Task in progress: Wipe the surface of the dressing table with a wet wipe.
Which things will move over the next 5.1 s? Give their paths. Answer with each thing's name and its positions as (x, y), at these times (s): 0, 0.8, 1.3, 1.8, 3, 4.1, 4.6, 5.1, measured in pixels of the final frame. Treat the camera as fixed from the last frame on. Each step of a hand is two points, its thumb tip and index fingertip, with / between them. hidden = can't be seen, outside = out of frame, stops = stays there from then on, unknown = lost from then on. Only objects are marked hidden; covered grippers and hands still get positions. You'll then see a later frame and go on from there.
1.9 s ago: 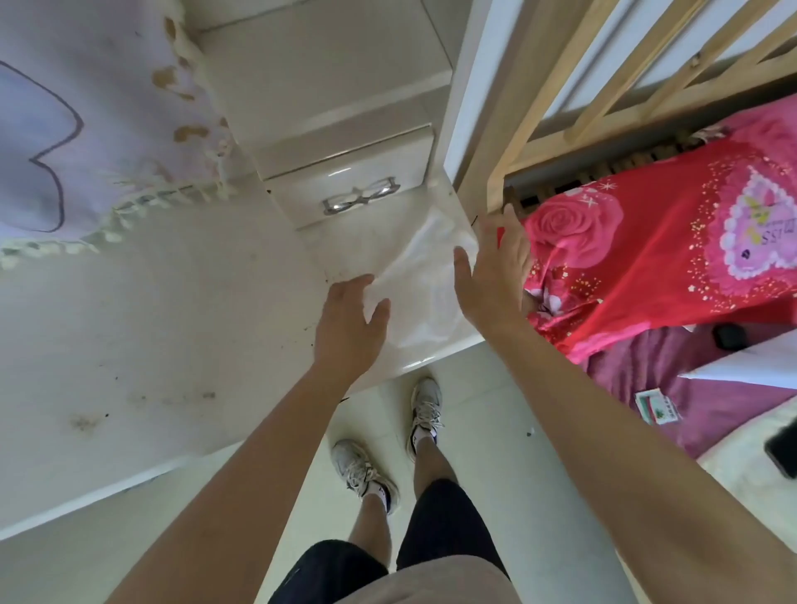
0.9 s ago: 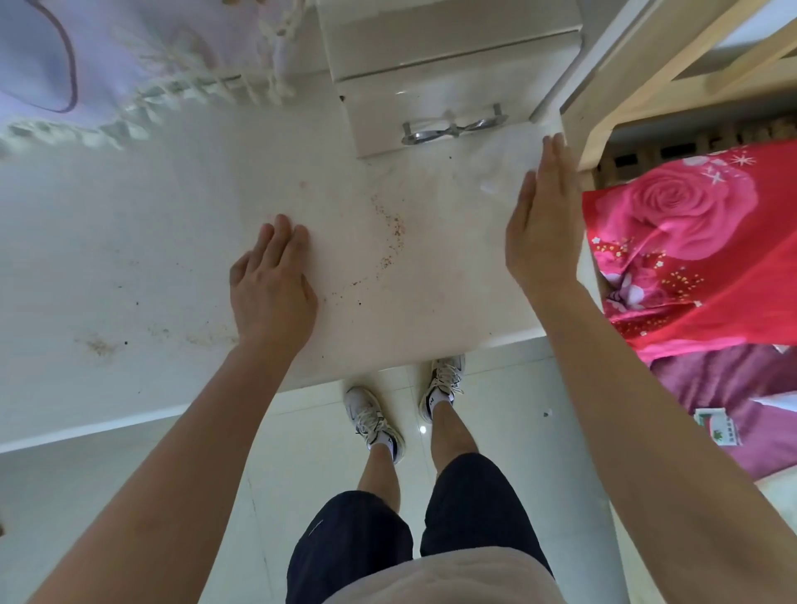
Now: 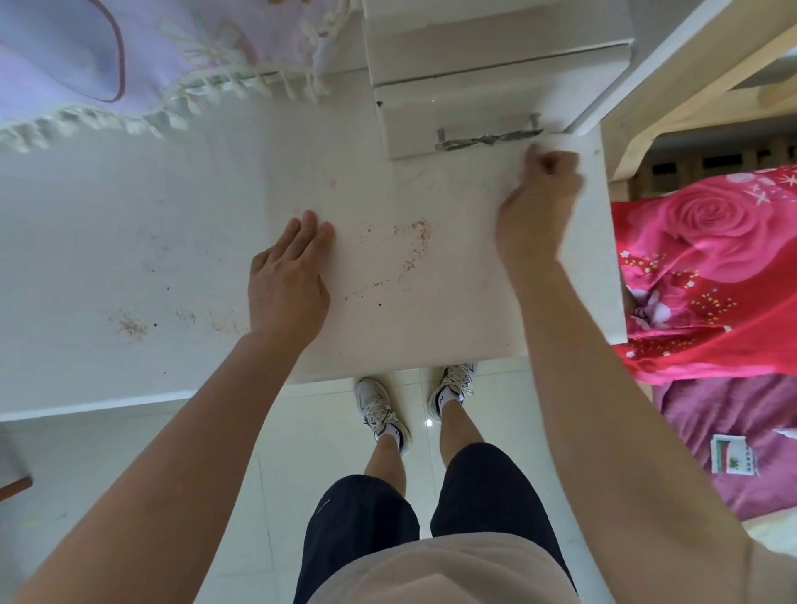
white wet wipe: (521, 168) (426, 197) (569, 248) (425, 211) (268, 197) (155, 143) (162, 147) (163, 128)
left hand: (303, 269)/(320, 225) (312, 261)/(325, 226) (203, 248)/(226, 221) (201, 249)/(224, 220) (191, 242)/(217, 215) (58, 236)/(80, 196) outside outside
right hand: (538, 197)/(536, 159) (457, 243)/(450, 188) (548, 290)/(571, 239) (438, 288)/(439, 222) (301, 231)/(282, 202) (198, 186)/(166, 151) (182, 190)/(181, 159) (195, 161)/(183, 137)

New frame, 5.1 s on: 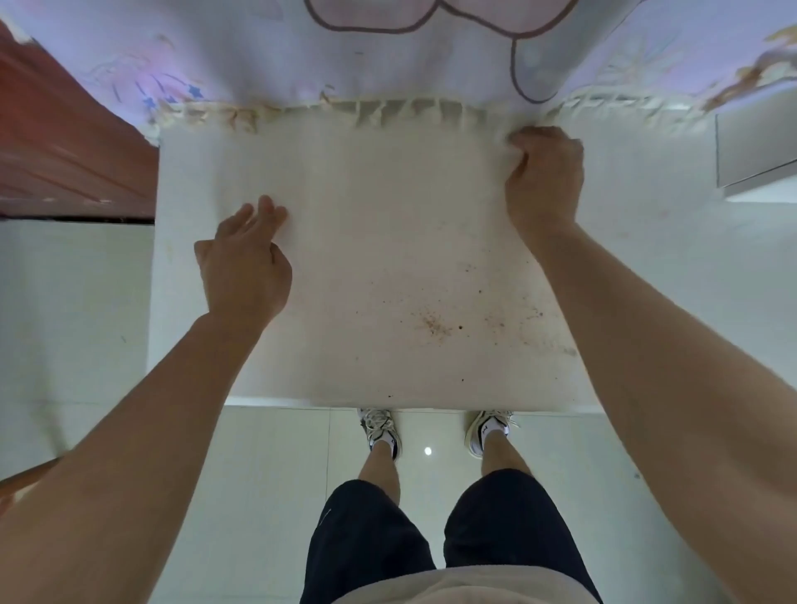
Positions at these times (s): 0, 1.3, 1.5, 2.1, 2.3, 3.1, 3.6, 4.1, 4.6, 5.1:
white wet wipe: (511, 131) (420, 141) (569, 166) (708, 223) (659, 258) (566, 176) (681, 319) (327, 277) (540, 293) (324, 281)
left hand: (262, 248)/(282, 211) (161, 259)/(189, 207) (173, 261)/(196, 211) (290, 319)/(304, 266) (326, 326)/(336, 279) (311, 321)/(339, 268) (300, 316)/(328, 267) (175, 359)/(212, 325) (182, 361)/(220, 331) (154, 372)/(176, 327)
right hand: (541, 169)/(517, 143) (462, 213)/(431, 166) (572, 238)/(568, 191) (694, 305)/(704, 237) (624, 337)/(642, 277) (573, 250)/(561, 189) (670, 369)/(668, 329) (340, 355)/(328, 292) (527, 369)/(546, 312) (359, 323)/(357, 271)

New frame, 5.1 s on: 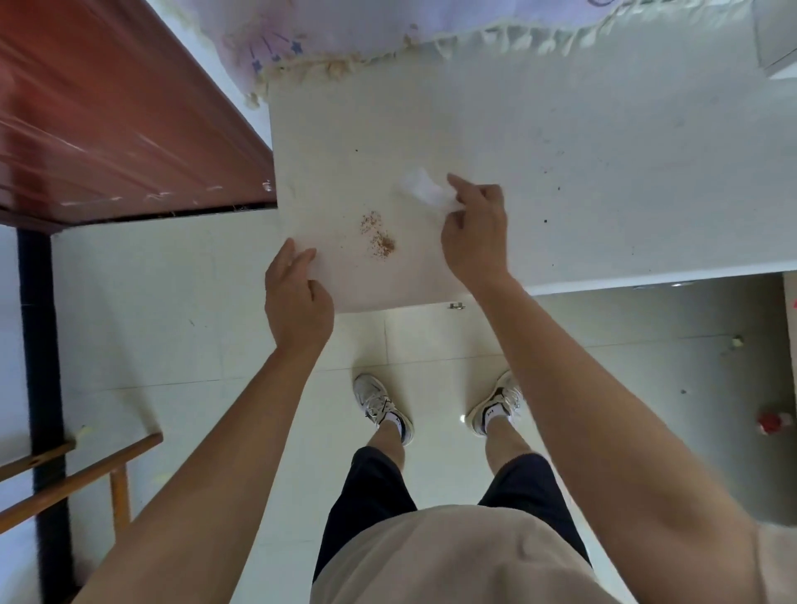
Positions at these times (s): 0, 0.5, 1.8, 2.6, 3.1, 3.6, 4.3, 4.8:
white wet wipe: (431, 191) (370, 209) (359, 186) (401, 213) (329, 243) (297, 272) (378, 190) (417, 130)
left hand: (300, 284)/(308, 250) (266, 247)/(295, 265) (237, 245)/(272, 258) (248, 281)/(291, 291) (234, 280)/(282, 292) (223, 271)/(278, 288) (227, 227)/(282, 240) (256, 194)/(283, 198)
right hand: (466, 220)/(457, 179) (359, 253)/(362, 224) (377, 236)/(374, 198) (403, 257)/(403, 224) (346, 237)/(337, 226) (308, 296)/(308, 282) (382, 199)/(389, 180) (424, 125)/(428, 97)

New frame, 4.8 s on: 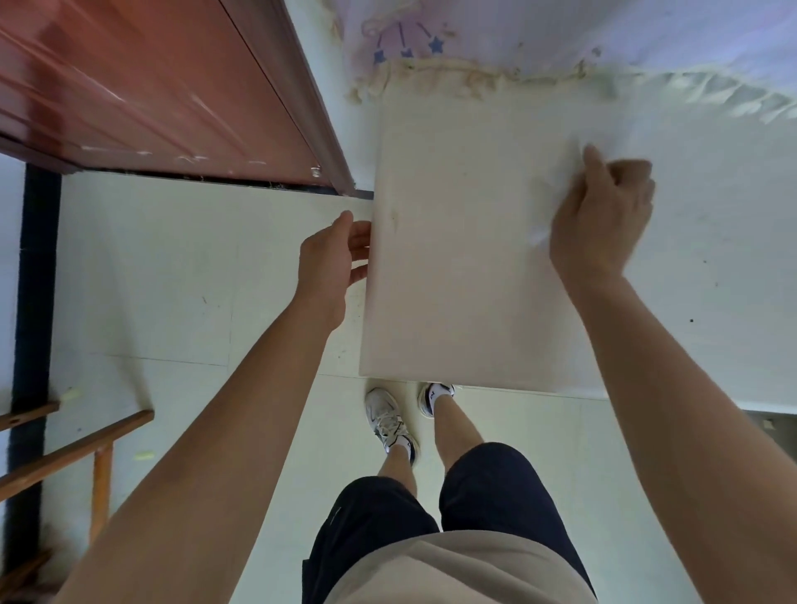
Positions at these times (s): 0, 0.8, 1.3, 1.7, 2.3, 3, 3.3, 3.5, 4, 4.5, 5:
white wet wipe: (567, 181) (599, 111) (507, 287) (626, 370) (493, 374) (519, 317) (313, 333) hidden hidden outside outside
left hand: (348, 218)/(379, 229) (362, 236)/(382, 237) (366, 312)/(370, 352) (348, 346)/(368, 372) (326, 330)/(366, 338) (325, 370)/(352, 372) outside unknown
right hand: (584, 180)/(590, 143) (646, 114)/(642, 97) (547, 311)/(529, 271) (645, 392)/(638, 361) (503, 368)/(522, 343) (540, 305)/(529, 281) (358, 288)/(358, 275) unknown

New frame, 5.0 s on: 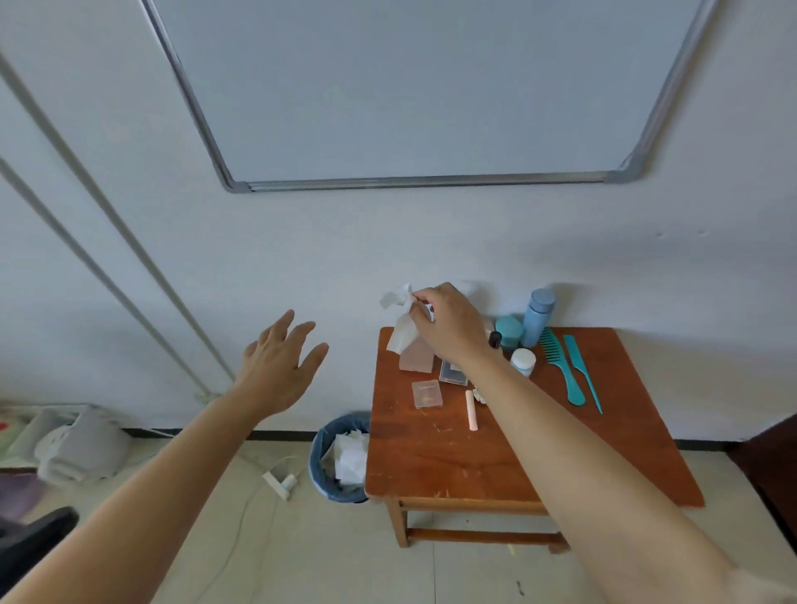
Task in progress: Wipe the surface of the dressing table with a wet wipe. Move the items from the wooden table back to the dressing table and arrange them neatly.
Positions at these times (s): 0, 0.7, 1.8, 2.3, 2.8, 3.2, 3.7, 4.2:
white wet wipe: (402, 319) (324, 335) (349, 454) (349, 454) (349, 454) (349, 454) hidden hidden
left hand: (322, 346)/(310, 321) (272, 354)/(274, 337) (304, 461)/(307, 437) (281, 328)/(283, 299) (370, 308)/(375, 270) (452, 327)/(444, 289) (470, 323)/(452, 288) (467, 315)/(439, 300)
right hand: (415, 304)/(413, 300) (333, 323)/(336, 324) (343, 461)/(355, 442) (331, 350)/(345, 329) (456, 334)/(485, 304) (563, 359)/(601, 323) (549, 335)/(580, 303) (527, 315)/(561, 281)

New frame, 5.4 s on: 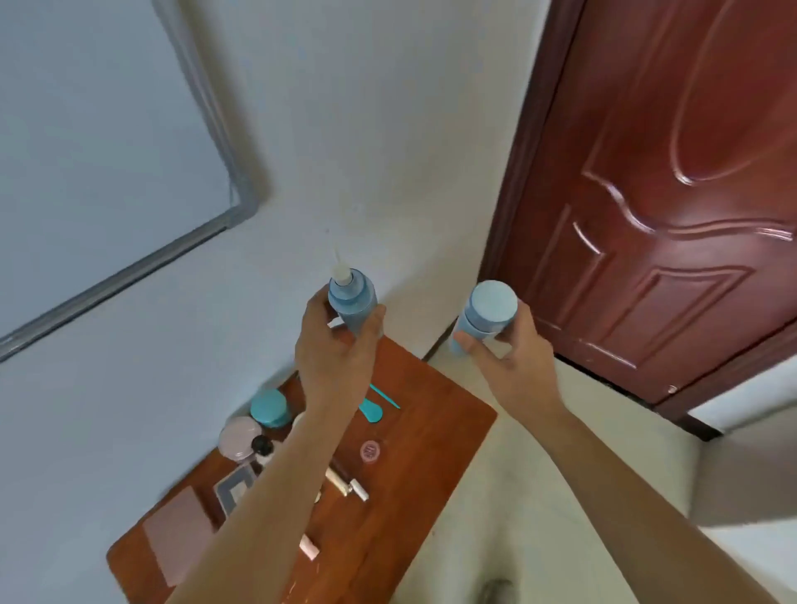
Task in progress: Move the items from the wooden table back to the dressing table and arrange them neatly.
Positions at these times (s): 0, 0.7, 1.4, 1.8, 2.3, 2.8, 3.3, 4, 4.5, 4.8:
blue pump bottle: (352, 299) outside outside outside outside outside outside outside hidden hidden
blue bottle with round cap: (484, 316) outside outside outside outside outside outside outside hidden hidden
left hand: (378, 307)/(339, 285) outside outside outside outside outside outside outside outside outside
right hand: (458, 337)/(491, 293) outside outside outside outside outside outside outside outside outside

